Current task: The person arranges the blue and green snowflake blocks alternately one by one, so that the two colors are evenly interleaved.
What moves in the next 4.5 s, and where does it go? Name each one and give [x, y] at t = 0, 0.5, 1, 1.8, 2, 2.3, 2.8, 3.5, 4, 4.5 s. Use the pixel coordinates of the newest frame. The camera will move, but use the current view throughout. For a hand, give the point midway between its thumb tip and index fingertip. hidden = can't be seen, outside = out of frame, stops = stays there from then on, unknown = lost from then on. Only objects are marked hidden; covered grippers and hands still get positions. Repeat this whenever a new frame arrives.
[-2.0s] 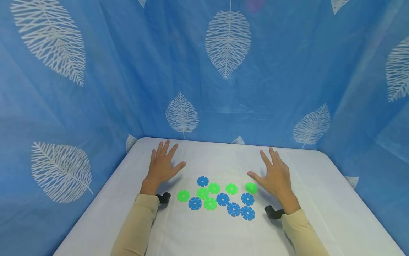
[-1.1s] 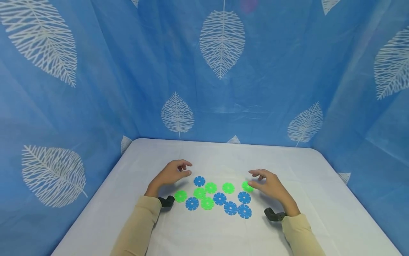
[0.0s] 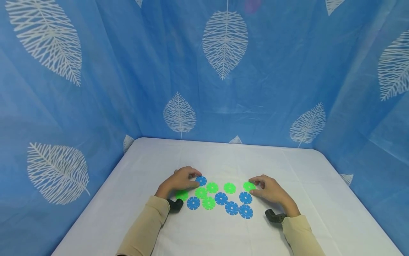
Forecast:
blue snowflake block: [201, 181] [201, 181] [202, 181] [202, 176] [198, 170] [191, 162] [176, 156] [168, 164] stops
left hand: [201, 181] [201, 182] [202, 181] [200, 176] [196, 168] [189, 160] [174, 155] [167, 163] [166, 165] [166, 166]

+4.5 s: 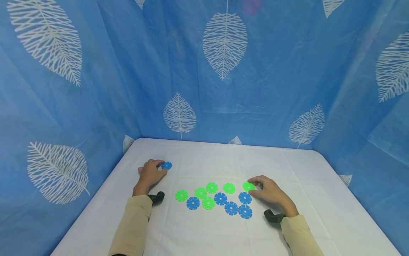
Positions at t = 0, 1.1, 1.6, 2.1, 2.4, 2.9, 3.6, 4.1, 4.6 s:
green snowflake block: [249, 187] [249, 187] [250, 187] [248, 183] [240, 177] [218, 167] [191, 161] [180, 165] [179, 166]
right hand: [250, 188] [251, 188] [252, 189] [250, 186] [241, 180] [219, 169] [191, 161] [181, 166] [180, 167]

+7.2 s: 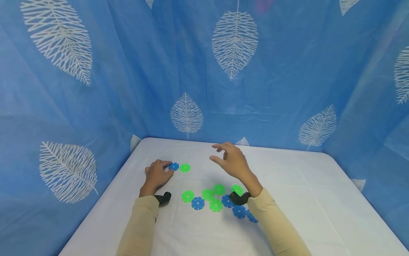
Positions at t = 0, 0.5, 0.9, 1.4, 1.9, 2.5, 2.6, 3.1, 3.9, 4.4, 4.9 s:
blue snowflake block: [253, 201] [253, 201] [253, 201] [253, 201] [253, 201] [253, 201] [253, 201] [254, 201] [254, 201] [254, 200] [253, 191]
right hand: [213, 153] [244, 162] [256, 173] [258, 187] [258, 197] [256, 202] [256, 203] [256, 203] [257, 204] [256, 202] [256, 192]

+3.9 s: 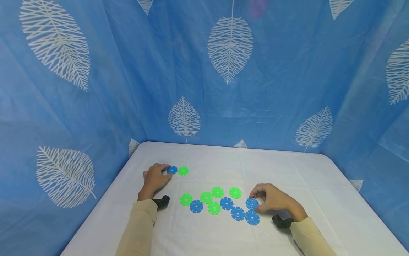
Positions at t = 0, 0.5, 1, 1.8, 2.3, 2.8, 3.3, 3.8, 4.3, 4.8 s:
blue snowflake block: [252, 203] [252, 202] [251, 193] [236, 166] [220, 160] [204, 160] [196, 165] [195, 171] stops
right hand: [255, 206] [254, 204] [254, 194] [239, 169] [222, 162] [206, 161] [198, 167] [196, 172] stops

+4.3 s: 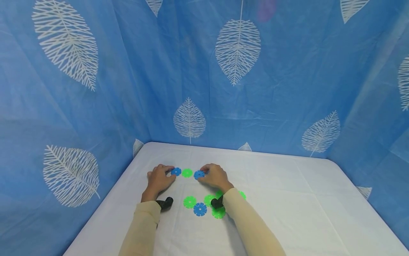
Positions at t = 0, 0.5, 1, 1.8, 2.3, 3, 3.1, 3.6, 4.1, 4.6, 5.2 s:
right hand: [200, 176] [200, 177] [200, 176] [205, 172] [213, 165] [225, 172] [227, 175] [235, 182] [242, 192] [240, 198] [240, 198]

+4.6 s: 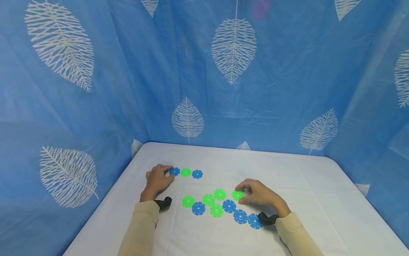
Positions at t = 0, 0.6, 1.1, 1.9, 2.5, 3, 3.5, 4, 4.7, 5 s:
green snowflake block: [238, 195] [238, 196] [238, 196] [238, 195] [238, 191] [233, 178] [227, 170] [221, 166] [209, 171] [206, 173]
right hand: [239, 197] [238, 197] [239, 198] [239, 198] [239, 194] [234, 180] [228, 172] [221, 167] [209, 172] [207, 175]

